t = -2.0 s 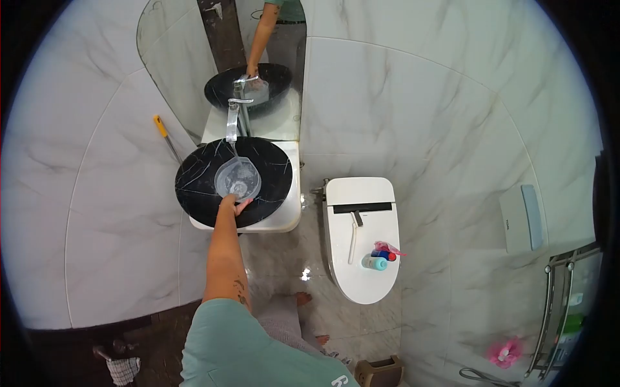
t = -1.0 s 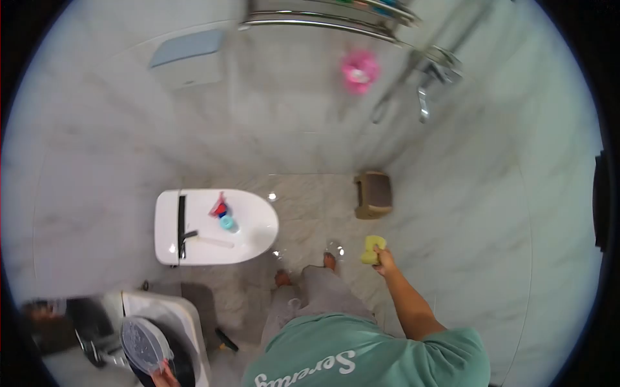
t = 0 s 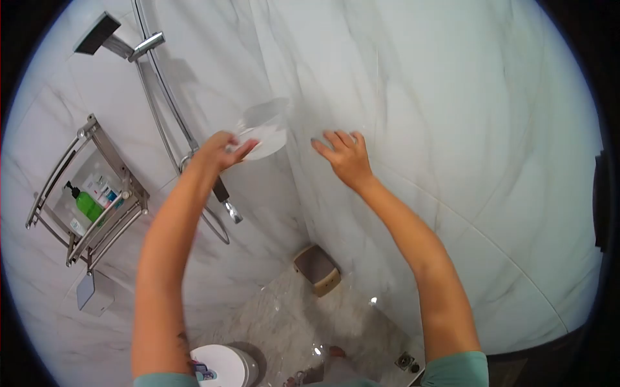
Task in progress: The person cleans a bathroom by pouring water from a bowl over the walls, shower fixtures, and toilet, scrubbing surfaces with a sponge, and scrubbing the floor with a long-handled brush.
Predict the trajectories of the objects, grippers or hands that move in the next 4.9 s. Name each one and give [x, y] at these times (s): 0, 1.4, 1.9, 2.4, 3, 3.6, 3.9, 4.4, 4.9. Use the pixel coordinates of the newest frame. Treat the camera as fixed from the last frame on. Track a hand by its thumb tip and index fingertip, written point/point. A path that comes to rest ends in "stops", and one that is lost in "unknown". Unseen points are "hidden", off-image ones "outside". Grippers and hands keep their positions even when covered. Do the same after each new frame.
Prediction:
clear plastic bowl: [262, 131] [409, 202] [460, 241] [459, 267] [489, 301] [514, 322] [544, 309] [522, 317] [512, 336]
yellow sponge: [339, 141] [465, 221] [479, 267] [491, 312] outside outside [439, 376] [511, 320] [482, 333]
left hand: [235, 141]/[239, 148] [399, 173]/[389, 171] [468, 210]/[448, 192] [461, 258]/[436, 248] [494, 292]/[464, 286] [527, 302]/[510, 312] [551, 298]/[533, 317] [556, 316]/[556, 299] [535, 326]/[535, 306]
right hand: [334, 159]/[323, 149] [476, 232]/[465, 219] [489, 270]/[478, 261] [495, 322]/[496, 306] outside outside/[419, 386] [436, 381]/[441, 372] [517, 324]/[513, 319] [480, 305]/[483, 293]

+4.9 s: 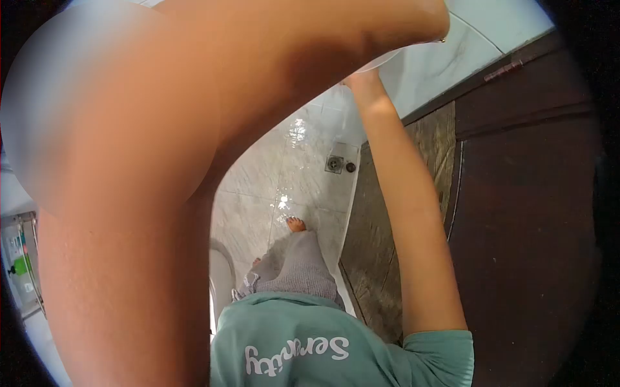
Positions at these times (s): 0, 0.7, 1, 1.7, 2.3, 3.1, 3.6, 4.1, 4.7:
clear plastic bowl: [378, 60] [154, 279] outside outside outside hidden hidden hidden hidden
yellow sponge: [365, 91] [335, 122] [304, 187] [191, 239] [200, 161] [175, 87] [38, 153] [34, 131] [41, 131]
left hand: [395, 22]/outside [155, 295]/[152, 292] outside outside [204, 380]/[198, 379] [150, 308]/[146, 305] [91, 226]/[90, 222] [50, 167]/[45, 164] unknown
right hand: [332, 58]/[331, 46] [325, 108]/[316, 110] [300, 190]/[300, 189] [184, 237]/[186, 235] [193, 152]/[198, 162] [170, 85]/[171, 91] [45, 156]/[37, 153] [43, 130]/[34, 125] [50, 125]/[39, 126]

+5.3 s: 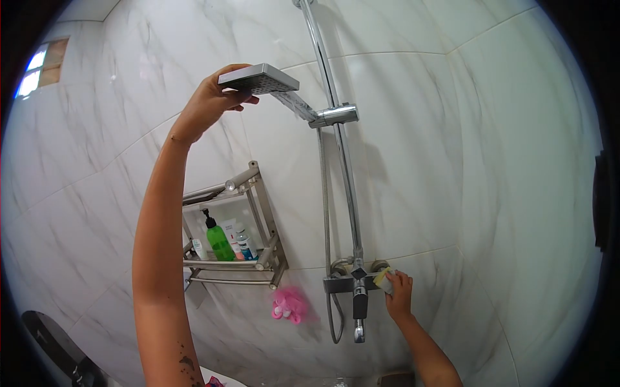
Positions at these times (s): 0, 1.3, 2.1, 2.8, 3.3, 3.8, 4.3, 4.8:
yellow sponge: [385, 281] [374, 280] [365, 315] [366, 323] [369, 356] [348, 379] outside outside
left hand: [250, 94]/[256, 70] [357, 307]/[357, 308] [356, 305]/[352, 299] [359, 329]/[360, 331] [359, 306]/[359, 306] [358, 305]/[358, 309] [356, 311]/[357, 309] [358, 312]/[357, 311]
right hand: [391, 291]/[390, 275] [379, 293]/[377, 279] [367, 315]/[363, 310] [365, 323]/[366, 314] [370, 350]/[371, 347] [351, 374]/[348, 372] outside outside

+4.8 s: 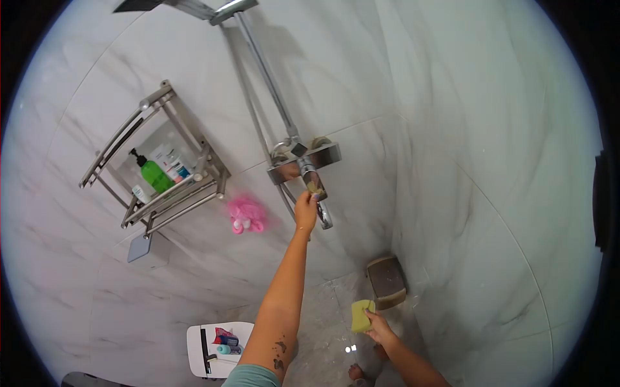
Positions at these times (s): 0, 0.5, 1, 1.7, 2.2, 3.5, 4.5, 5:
yellow sponge: [362, 315] [365, 310] [370, 292] [326, 161] [367, 282] outside outside outside
left hand: [315, 197]/[314, 196] [322, 219]/[326, 223] [322, 222]/[321, 222] [312, 314]/[306, 309] outside outside outside outside
right hand: [366, 311]/[363, 310] [369, 301]/[366, 301] [375, 283]/[372, 282] [327, 176]/[325, 165] [356, 279]/[356, 280] outside outside outside

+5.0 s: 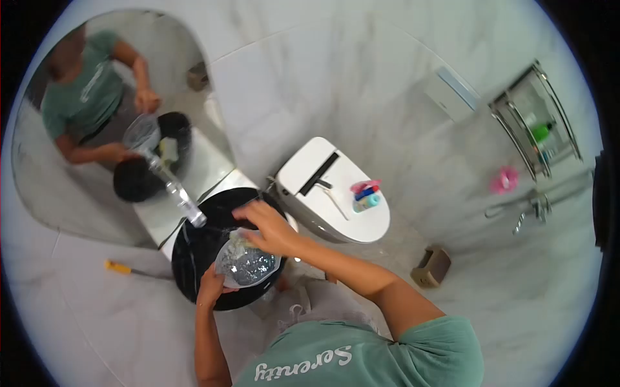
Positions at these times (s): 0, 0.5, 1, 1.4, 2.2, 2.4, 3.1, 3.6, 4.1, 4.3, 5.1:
clear plastic bowl: [248, 259] [363, 245] [489, 265] [553, 229] [568, 234] [568, 243] [540, 342] [509, 383] outside [506, 349] [235, 264]
left hand: [222, 278]/[227, 260] [319, 245]/[326, 234] [478, 242]/[468, 249] [524, 220]/[521, 219] [522, 222]/[532, 219] [472, 223]/[478, 221] [441, 225]/[441, 224] [417, 245]/[412, 245] [399, 265]/[393, 265] [398, 266]/[396, 264] [213, 283]/[229, 271]
right hand: [245, 233]/[238, 215] [374, 276]/[376, 270] [482, 293]/[487, 291] [548, 242]/[550, 243] [572, 236]/[573, 242] [570, 251]/[570, 256] [539, 352]/[538, 356] outside outside [499, 362]/[497, 364] [261, 276]/[255, 273]

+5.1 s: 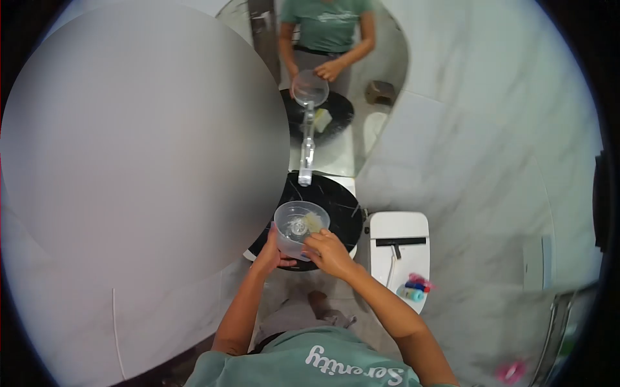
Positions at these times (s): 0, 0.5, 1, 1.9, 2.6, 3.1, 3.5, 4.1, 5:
clear plastic bowl: [301, 228] [274, 209] [308, 209] [297, 219] [302, 218] stops
yellow sponge: [312, 223] [305, 230] [303, 248] stops
left hand: [273, 224]/[288, 231] [262, 218]/[258, 215] [293, 218]/[284, 221] [297, 261]/[288, 252] outside [255, 372]/[253, 368] [266, 295]/[267, 288] [300, 208]/[306, 206] [295, 205]/[304, 205]
right hand: [310, 252]/[310, 246] [311, 234]/[309, 216] [308, 155]/[310, 145] [323, 209]/[313, 205] [322, 249]/[317, 237] [324, 251]/[320, 243] [306, 216]/[304, 210] [306, 211]/[303, 206] [302, 208]/[299, 203]

